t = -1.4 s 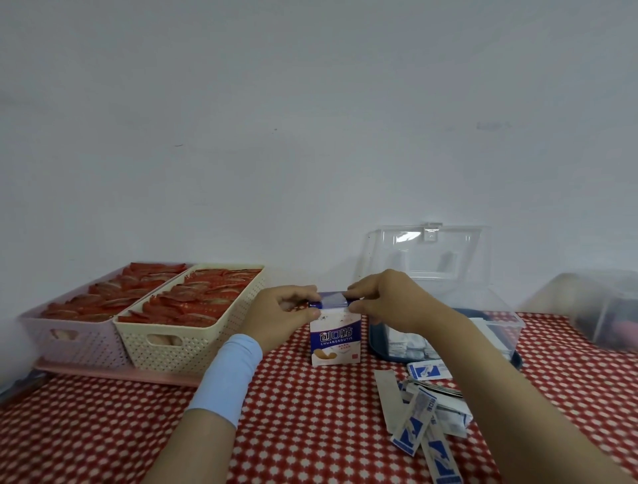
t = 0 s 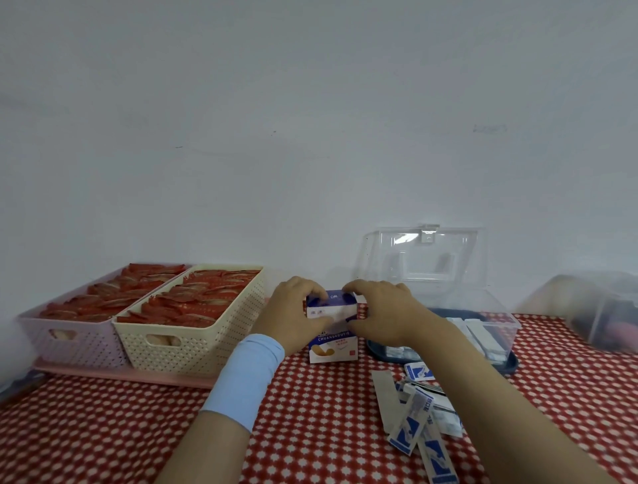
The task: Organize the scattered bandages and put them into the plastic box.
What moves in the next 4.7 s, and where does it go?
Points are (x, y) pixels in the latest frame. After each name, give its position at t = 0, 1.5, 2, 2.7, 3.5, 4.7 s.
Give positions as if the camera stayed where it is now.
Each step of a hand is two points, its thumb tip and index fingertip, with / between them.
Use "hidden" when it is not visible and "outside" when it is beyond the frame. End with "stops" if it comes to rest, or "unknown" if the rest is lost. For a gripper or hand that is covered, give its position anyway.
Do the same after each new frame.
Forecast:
blue and white cardboard bandage box: (332, 327) (323, 292) stops
bunch of wrapped bandages: (386, 399) (390, 396) (378, 353) (393, 330) (381, 334) (393, 299)
left hand: (332, 316)/(328, 299) (392, 384)/(391, 369) (368, 332)/(370, 334) (387, 313)/(385, 309) (373, 319)/(377, 312) (380, 285)/(388, 282)
right hand: (346, 320)/(343, 289) (438, 376)/(427, 360) (411, 315)/(409, 325) (387, 314)/(391, 308) (409, 371)/(431, 378) (393, 293)/(387, 285)

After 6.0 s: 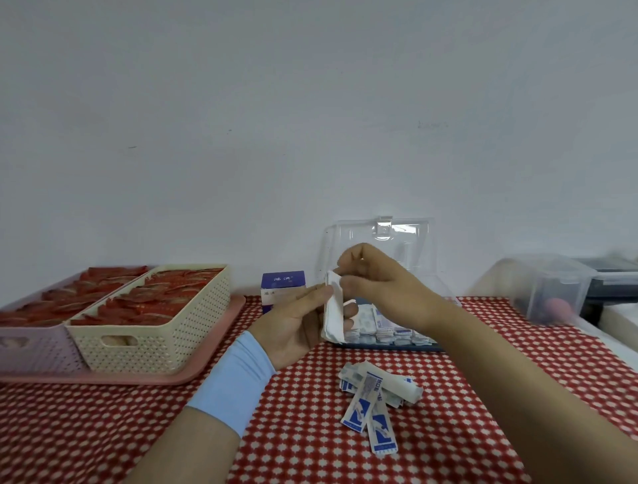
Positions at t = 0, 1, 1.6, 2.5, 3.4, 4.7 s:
bunch of wrapped bandages: (334, 307) (378, 245) (371, 292) (366, 315) hidden hidden
bunch of white wrapped bandages: (389, 383) (389, 383) (389, 383) (389, 383) (389, 383) (354, 341)
left hand: (337, 282)/(351, 286) (378, 252)/(377, 249) (362, 299)/(343, 317) (361, 317)/(364, 309) (357, 322)/(359, 324) (334, 334)/(342, 320)
right hand: (338, 283)/(336, 274) (384, 238)/(379, 239) (375, 282)/(376, 286) (368, 301)/(374, 303) (379, 332)/(368, 330) (353, 349)/(340, 321)

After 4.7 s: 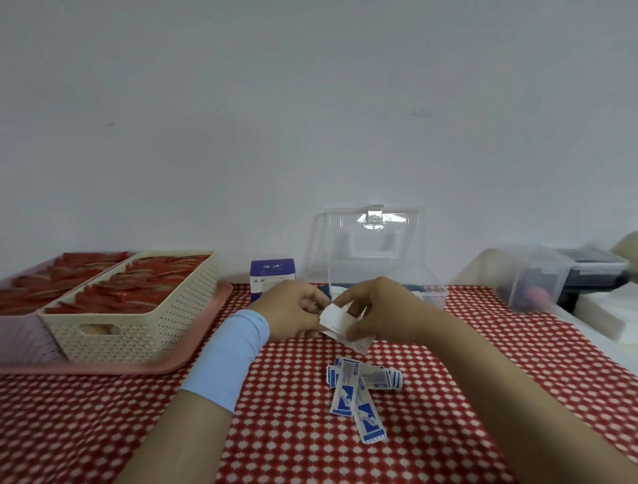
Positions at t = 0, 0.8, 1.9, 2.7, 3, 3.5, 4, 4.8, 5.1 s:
bunch of white wrapped bandages: (345, 328) (362, 330) (339, 295) (331, 287) (339, 290) (336, 291) (339, 316) (368, 240) (389, 228)
left hand: (325, 322)/(333, 308) (359, 393)/(341, 380) (335, 289)/(335, 283) (325, 272)/(339, 277) (344, 288)/(353, 292) (341, 285)/(356, 284) (349, 303)/(358, 294) (363, 250)/(360, 248) (385, 236)/(379, 236)
right hand: (344, 337)/(331, 309) (352, 335)/(353, 323) (339, 288)/(326, 290) (327, 330)/(339, 301) (327, 332)/(344, 304) (329, 323)/(344, 307) (348, 279)/(342, 280) (372, 230)/(371, 232) (394, 221)/(392, 222)

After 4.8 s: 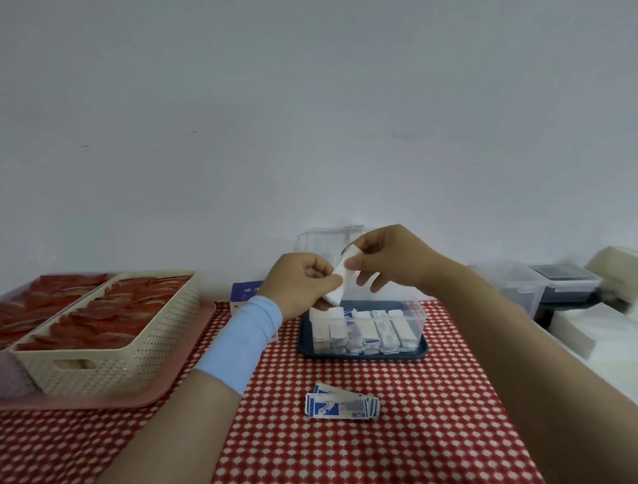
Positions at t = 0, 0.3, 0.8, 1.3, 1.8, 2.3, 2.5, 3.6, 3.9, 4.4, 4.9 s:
bunch of white wrapped bandages: (342, 274) (364, 259) (374, 292) (369, 317) (370, 329) (369, 335) stops
bunch of blue-printed wrapped bandages: (342, 404) (342, 404) (342, 404) (342, 404) (342, 404) (342, 404) (342, 404) (340, 328) (341, 304) (339, 290) (358, 274)
left hand: (339, 281)/(336, 279) (362, 264)/(357, 263) (356, 309)/(354, 319) (358, 325)/(347, 337) (357, 330)/(363, 323) (344, 299)/(354, 300) (346, 342)/(357, 345) (342, 309)/(360, 324) (344, 288)/(357, 291) (343, 277)/(359, 285) (358, 265)/(371, 270)
right hand: (348, 261)/(347, 263) (371, 248)/(369, 249) (378, 277)/(376, 279) (367, 304)/(369, 305) (363, 318)/(367, 313) (369, 282)/(367, 282) (358, 308)/(357, 316) (349, 306)/(338, 288) (338, 286)/(341, 253) (329, 327)/(344, 298) (367, 260)/(353, 253)

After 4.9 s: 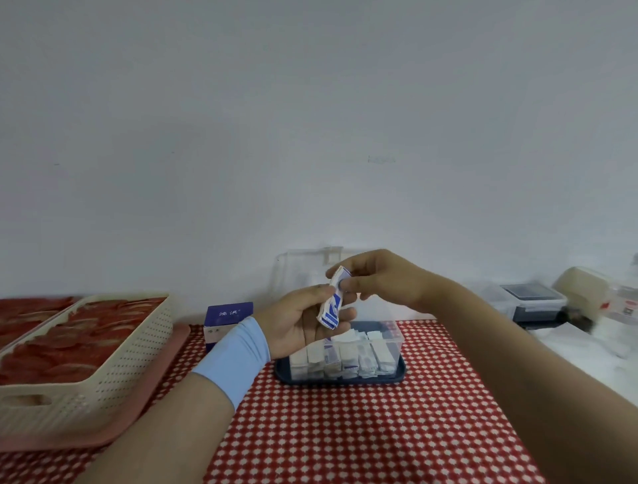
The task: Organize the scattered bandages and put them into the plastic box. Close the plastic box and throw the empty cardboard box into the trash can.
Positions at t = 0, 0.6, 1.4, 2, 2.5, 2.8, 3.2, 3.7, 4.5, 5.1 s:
blue and white cardboard bandage box: (226, 321) (226, 321) (226, 321) (226, 321) (226, 321) (226, 321) (226, 321) (226, 321) (226, 321) (217, 340)
clear plastic box lid: (321, 271) (321, 271) (321, 271) (321, 271) (321, 271) (333, 274) (344, 287) (342, 310) (325, 313) (345, 318)
bunch of blue-printed wrapped bandages: (334, 298) (372, 319) (366, 352) (366, 356) (366, 356) (366, 356) (366, 356) (366, 356) (366, 356) hidden
left hand: (334, 289)/(348, 293) (345, 321)/(357, 319) (339, 331)/(336, 344) (328, 320)/(342, 328) (303, 279)/(316, 274) (295, 275)/(277, 247) (314, 292)/(315, 272) (316, 337)/(319, 313) (317, 321)/(315, 303) (215, 309)/(212, 312)
right hand: (344, 283)/(330, 276) (374, 304)/(373, 307) (357, 330)/(360, 328) (365, 318)/(355, 325) (380, 274)/(368, 274) (377, 276)/(386, 256) (395, 290)/(382, 276) (375, 340)/(362, 302) (316, 329)/(330, 302) (238, 317)/(242, 318)

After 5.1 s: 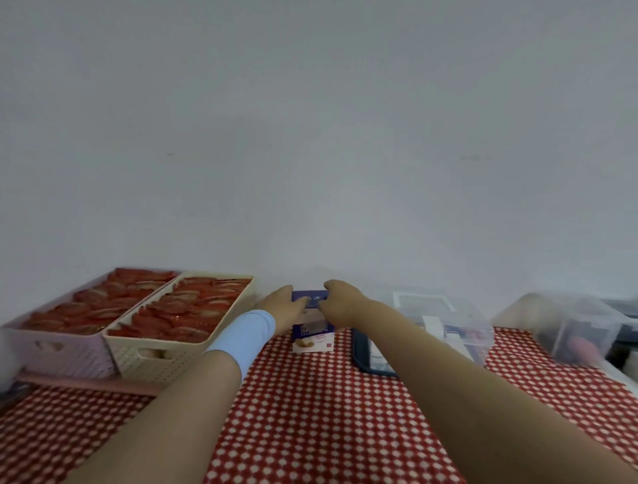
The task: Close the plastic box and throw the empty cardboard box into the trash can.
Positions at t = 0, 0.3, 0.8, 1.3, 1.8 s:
blue and white cardboard bandage box: (312, 321) (315, 312) (478, 330) outside hidden
left hand: (305, 293)/(298, 296) (310, 283)/(302, 286) (420, 271)/(414, 256) outside outside
right hand: (324, 303)/(325, 304) (330, 298)/(327, 288) (459, 326)/(458, 286) outside unknown

